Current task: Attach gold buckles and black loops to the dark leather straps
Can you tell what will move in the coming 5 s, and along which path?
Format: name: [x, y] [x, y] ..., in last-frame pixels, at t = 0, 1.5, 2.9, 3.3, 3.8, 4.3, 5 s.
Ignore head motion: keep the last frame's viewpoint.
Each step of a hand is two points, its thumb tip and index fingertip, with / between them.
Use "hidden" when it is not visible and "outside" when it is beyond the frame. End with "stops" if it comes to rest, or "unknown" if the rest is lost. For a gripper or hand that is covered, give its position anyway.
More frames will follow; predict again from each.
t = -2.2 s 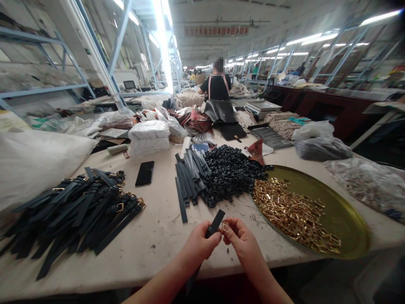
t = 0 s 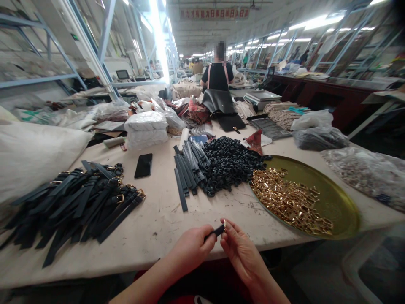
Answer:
dark leather strap: [214, 233] [220, 235] [215, 216] [216, 211] [215, 225] [218, 228] [214, 229]
gold buckle: [225, 225] [216, 234] hidden [207, 213] [209, 225] [213, 226] hidden
black loop: hidden hidden [237, 178] [227, 211] [222, 223] [220, 228] [223, 230]
left hand: [215, 236]/[213, 247] [224, 240]/[215, 250] [216, 217]/[215, 221] [216, 210]/[214, 217] [219, 226]/[216, 234] [217, 229]/[217, 223] [218, 235]/[221, 236]
right hand: [226, 226]/[225, 220] [223, 236]/[225, 239] [239, 177]/[237, 178] [229, 208]/[226, 211] [225, 221]/[223, 218] [232, 221]/[221, 225] [227, 223]/[226, 234]

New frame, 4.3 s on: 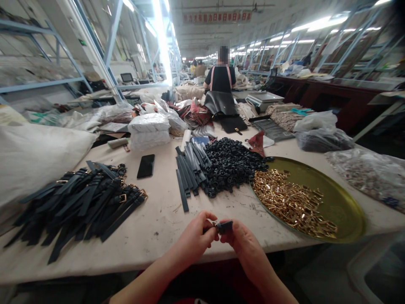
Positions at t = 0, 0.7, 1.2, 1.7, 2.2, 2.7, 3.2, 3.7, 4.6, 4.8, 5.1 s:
dark leather strap: [219, 228] [216, 226] [213, 241] [216, 257] [217, 249] [216, 242] [215, 234] [203, 226] [203, 217] stops
gold buckle: [214, 225] hidden hidden hidden hidden hidden hidden hidden [227, 217] stops
black loop: [221, 228] [224, 230] [218, 244] [218, 257] [220, 252] [221, 247] [220, 235] [217, 220] hidden hidden hidden
dark leather strap: [182, 192] [182, 192] [182, 192] [182, 192] [182, 192] [182, 192] [182, 192] [175, 180] [208, 233] [209, 232] [209, 238]
black loop: hidden hidden hidden hidden hidden hidden hidden hidden [235, 200] [234, 203] [237, 210]
left hand: [218, 229]/[218, 223] [219, 235]/[222, 236] [216, 252]/[226, 249] [221, 265]/[231, 263] [218, 255]/[220, 265] [221, 251]/[218, 265] [216, 234]/[210, 241] [171, 197]/[171, 186] [213, 231]/[224, 221] [216, 225]/[225, 220] [219, 230]/[227, 227]
right hand: [233, 221]/[222, 225] [228, 223]/[227, 235] [222, 242]/[223, 243] [223, 258]/[223, 259] [226, 249]/[221, 246] [227, 244]/[221, 241] [226, 231]/[221, 225] [227, 219]/[226, 211] [236, 199]/[231, 201] [235, 206]/[229, 201] [237, 204]/[232, 203]

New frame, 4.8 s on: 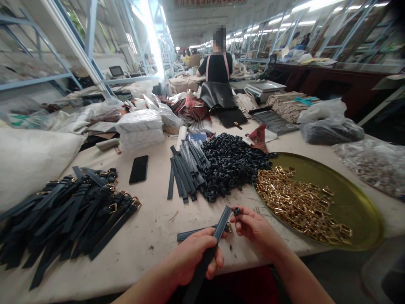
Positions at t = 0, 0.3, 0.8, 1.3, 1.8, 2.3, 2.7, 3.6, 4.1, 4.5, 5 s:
dark leather strap: [209, 252] [209, 260] [216, 271] [218, 272] [219, 270] [222, 269] [220, 263] [223, 251] [223, 257] [223, 264] [234, 247]
black loop: [237, 212] [240, 222] [243, 224] [247, 226] [246, 225] [246, 223] [241, 232] [240, 230] [238, 236] [237, 252] hidden
left hand: [217, 243]/[228, 234] [221, 249]/[229, 242] [227, 241]/[239, 252] [232, 249]/[232, 251] [231, 253]/[230, 250] [233, 248]/[233, 254] [228, 248]/[229, 253] [226, 244]/[226, 252] [224, 256]/[225, 268] [220, 265]/[219, 280] [231, 246]/[231, 238]
right hand: [237, 216]/[231, 210] [240, 215]/[234, 213] [236, 225]/[232, 232] [248, 220]/[241, 217] [249, 223]/[245, 217] [245, 226]/[247, 223] [242, 231]/[242, 230] [244, 230]/[245, 229] [243, 238]/[239, 228] [242, 253]/[236, 242] [235, 249]/[235, 233]

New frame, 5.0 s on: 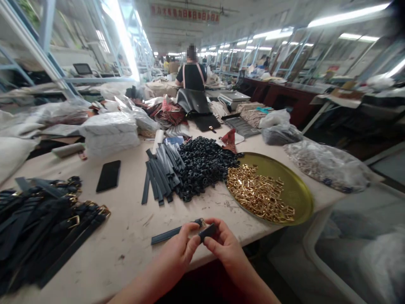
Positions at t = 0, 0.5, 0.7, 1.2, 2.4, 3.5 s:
dark leather strap: [201, 236] [198, 227] [194, 228] [186, 229] [187, 246] [193, 252]
gold buckle: hidden hidden [234, 191] [207, 220] [192, 239] [190, 253]
left hand: [201, 237]/[203, 231] [199, 226]/[196, 239] [197, 227]/[195, 241] [196, 233]/[196, 230] [193, 246]/[194, 247] [194, 252]/[191, 263]
right hand: [203, 238]/[205, 224] [236, 186]/[237, 189] [235, 189]/[235, 194] [207, 217]/[210, 220] [194, 238]/[193, 231] [197, 250]/[199, 251]

